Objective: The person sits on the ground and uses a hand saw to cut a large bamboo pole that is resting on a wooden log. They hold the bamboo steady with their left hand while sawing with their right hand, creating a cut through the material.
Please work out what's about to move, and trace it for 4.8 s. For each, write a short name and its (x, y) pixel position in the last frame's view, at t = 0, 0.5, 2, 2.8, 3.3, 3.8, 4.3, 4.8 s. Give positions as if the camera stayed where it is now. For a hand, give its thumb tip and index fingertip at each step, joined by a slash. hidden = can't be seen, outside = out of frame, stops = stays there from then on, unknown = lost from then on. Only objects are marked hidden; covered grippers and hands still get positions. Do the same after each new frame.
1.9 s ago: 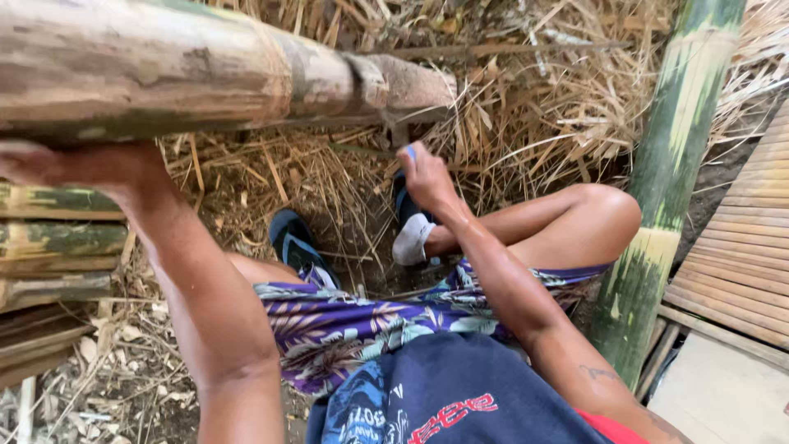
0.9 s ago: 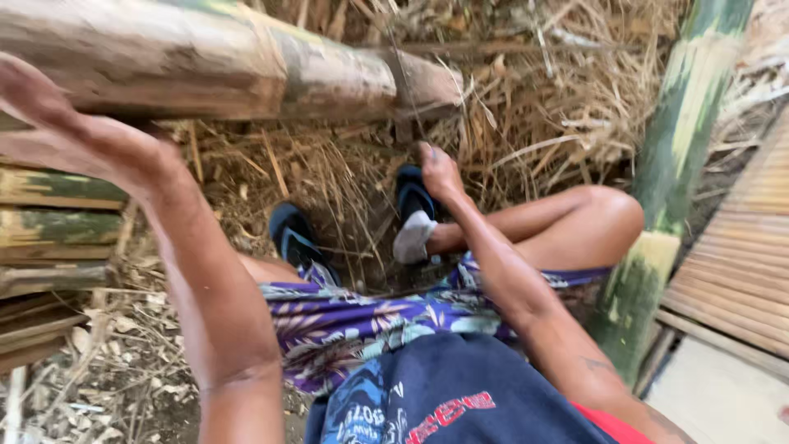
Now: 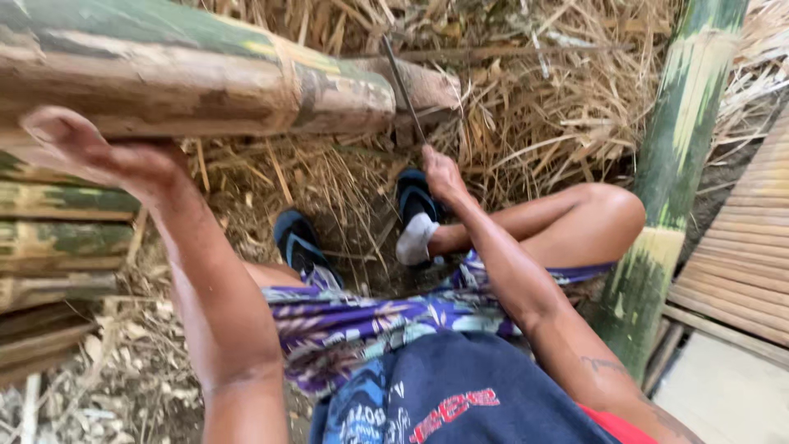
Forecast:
short green bamboo pole: (173, 72) (182, 78) (144, 49) (173, 75) (181, 79) (189, 76) (178, 96) (182, 109)
machete with blue handle: (406, 96) (399, 98) (391, 117) (336, 91) (324, 95) (406, 119) (405, 102) (403, 99)
left hand: (58, 131)/(74, 117) (80, 144)/(87, 111) (87, 100)/outside (47, 111)/outside (31, 147)/(18, 95) (77, 155)/(96, 141) (94, 151)/(114, 129) (80, 188)/(74, 128)
right hand: (426, 146)/(427, 164) (427, 157)/(426, 173) (401, 180)/(410, 178) (394, 174)/(401, 162) (391, 173)/(399, 162) (416, 162)/(425, 156) (423, 161)/(429, 154) (425, 150)/(434, 150)

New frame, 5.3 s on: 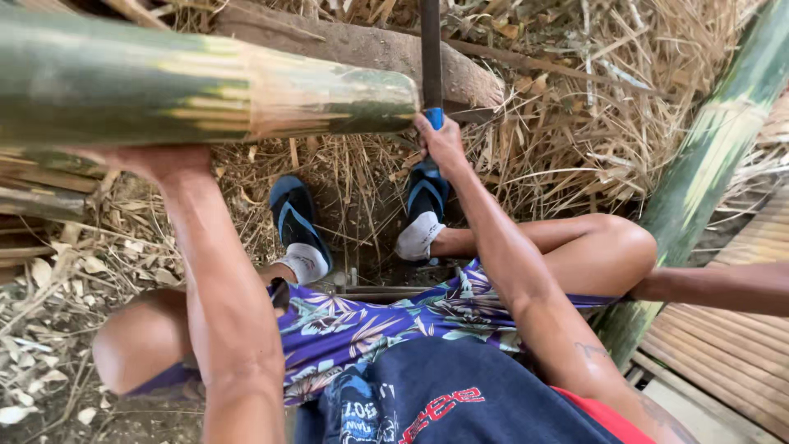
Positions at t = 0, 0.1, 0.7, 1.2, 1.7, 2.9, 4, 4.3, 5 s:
short green bamboo pole: (191, 89) (187, 124) (228, 186) (214, 191) (217, 199) (228, 200) (227, 206) (225, 205) (231, 204)
machete with blue handle: (432, 62) (427, 59) (391, 30) (359, 46) (348, 73) (280, 140) (364, 67) (295, 99) (368, 57)
left hand: (63, 128)/(78, 55) (86, 157)/(105, 106) (206, 225)/(228, 179) (323, 133)/(293, 108) (332, 160)/(293, 97) (337, 153)/(297, 102) (342, 170)/(297, 119) (346, 164)/(301, 117) (349, 167)/(298, 116)
right hand: (417, 115)/(423, 126) (410, 116)/(417, 125) (395, 73)/(402, 79) (365, 73)/(381, 69) (388, 118)/(388, 86) (384, 111)/(388, 107) (403, 97)/(415, 90) (374, 125)/(377, 106) (409, 89)/(421, 78)

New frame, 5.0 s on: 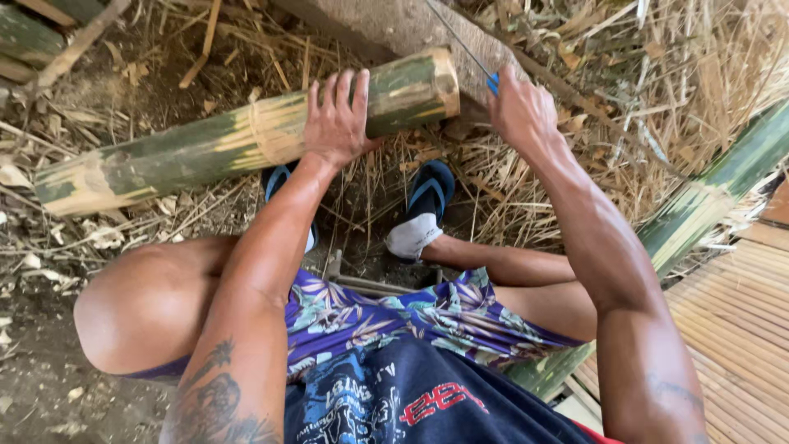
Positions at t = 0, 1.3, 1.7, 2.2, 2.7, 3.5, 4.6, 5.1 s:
short green bamboo pole: (244, 138) (259, 142) (247, 139) (238, 141) (240, 150) (231, 152) (241, 150) (239, 149)
machete with blue handle: (460, 43) (494, 29) (478, 28) (421, 30) (455, 33) (303, 137) (449, 36) (425, 42)
left hand: (386, 144)/(359, 70) (397, 153)/(386, 68) (385, 135)/(359, 52) (379, 139)/(354, 63) (381, 137)/(354, 52) (387, 125)/(361, 51) (385, 146)/(357, 67) (386, 152)/(358, 72)
right hand: (487, 95)/(502, 89) (482, 83)/(484, 82) (490, 87)/(500, 75) (466, 92)/(475, 87) (481, 84)/(494, 70) (446, 114)/(453, 104) (480, 90)/(494, 84) (474, 97)/(485, 86)

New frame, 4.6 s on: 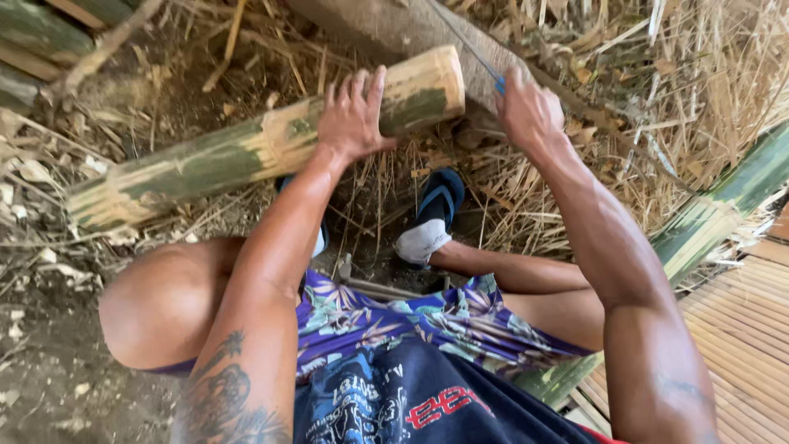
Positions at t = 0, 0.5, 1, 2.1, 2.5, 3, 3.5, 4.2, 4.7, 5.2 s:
short green bamboo pole: (259, 148) (257, 147) (257, 149) (259, 152) (262, 150) (262, 150) (263, 150) (302, 139) (291, 101) (253, 102)
machete with blue handle: (465, 42) (441, 48) (360, 90) (431, 48) (445, 48) (443, 47) (446, 49) (529, 29) (544, 38) (475, 45)
left hand: (399, 148)/(374, 70) (398, 154)/(375, 75) (396, 142)/(378, 77) (398, 153)/(377, 81) (398, 153)/(382, 84) (400, 154)/(383, 86) (405, 151)/(388, 85) (349, 88)/(335, 104) (339, 50)/(311, 78) (398, 125)/(396, 40)
right hand: (494, 95)/(508, 89) (487, 101)/(499, 91) (473, 118)/(476, 107) (477, 95)/(490, 90) (482, 101)/(499, 94) (485, 96)/(500, 88) (488, 97)/(502, 89) (466, 89)/(492, 88) (473, 97)/(498, 88) (492, 118)/(511, 93)

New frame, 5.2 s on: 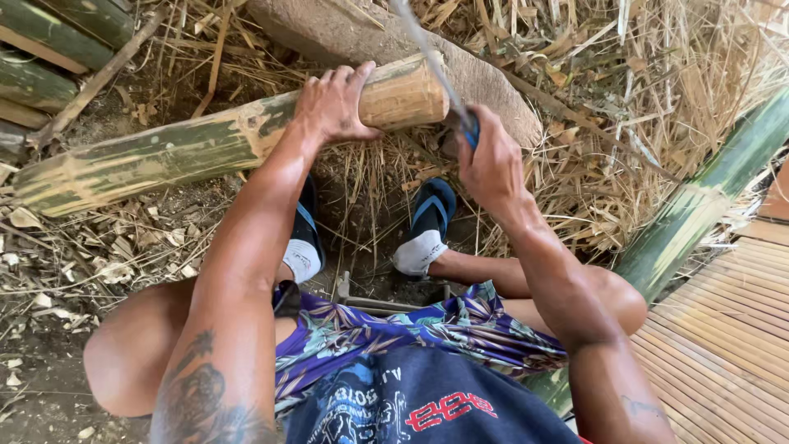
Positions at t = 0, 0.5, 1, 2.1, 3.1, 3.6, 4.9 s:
short green bamboo pole: (232, 138) (228, 146) (232, 144) (227, 149) (228, 160) stops
machete with blue handle: (435, 64) (390, 68) (289, 96) (370, 63) (352, 90) (408, 72) (325, 103)
left hand: (376, 145)/(366, 65) (378, 147)/(365, 70) (376, 135)/(363, 68) (378, 152)/(362, 80) (380, 156)/(363, 104) (377, 162)/(362, 102) (369, 149)/(347, 74)
right hand: (461, 132)/(477, 106) (441, 133)/(453, 114) (439, 146)/(446, 132) (450, 110)/(460, 95) (445, 128)/(459, 117) (455, 122)/(467, 107) (437, 144)/(442, 122)

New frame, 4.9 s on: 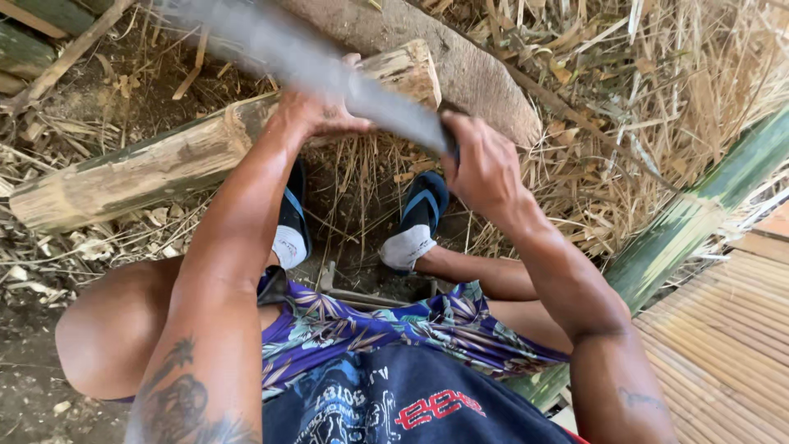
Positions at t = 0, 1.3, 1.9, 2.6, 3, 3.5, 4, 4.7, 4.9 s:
short green bamboo pole: (222, 138) (226, 147) (225, 153) (227, 151) (225, 161) (228, 156) (238, 162) (217, 176) (227, 160)
machete with blue handle: (333, 84) (400, 54) (412, 54) (387, 51) (325, 119) (385, 58) (462, 43) (286, 153) (387, 50)
left hand: (373, 136)/(355, 55) (378, 145)/(352, 63) (379, 149)/(350, 73) (378, 151)/(349, 75) (386, 146)/(357, 73) (385, 151)/(353, 78) (368, 154)/(355, 80) (367, 139)/(333, 63) (362, 144)/(335, 68)
right hand: (445, 136)/(453, 113) (447, 109)/(461, 99) (450, 121)/(466, 103) (445, 103)/(457, 87) (433, 113)/(444, 104) (456, 104)/(465, 92) (432, 96)/(448, 84) (436, 147)/(436, 127) (443, 101)/(453, 99)

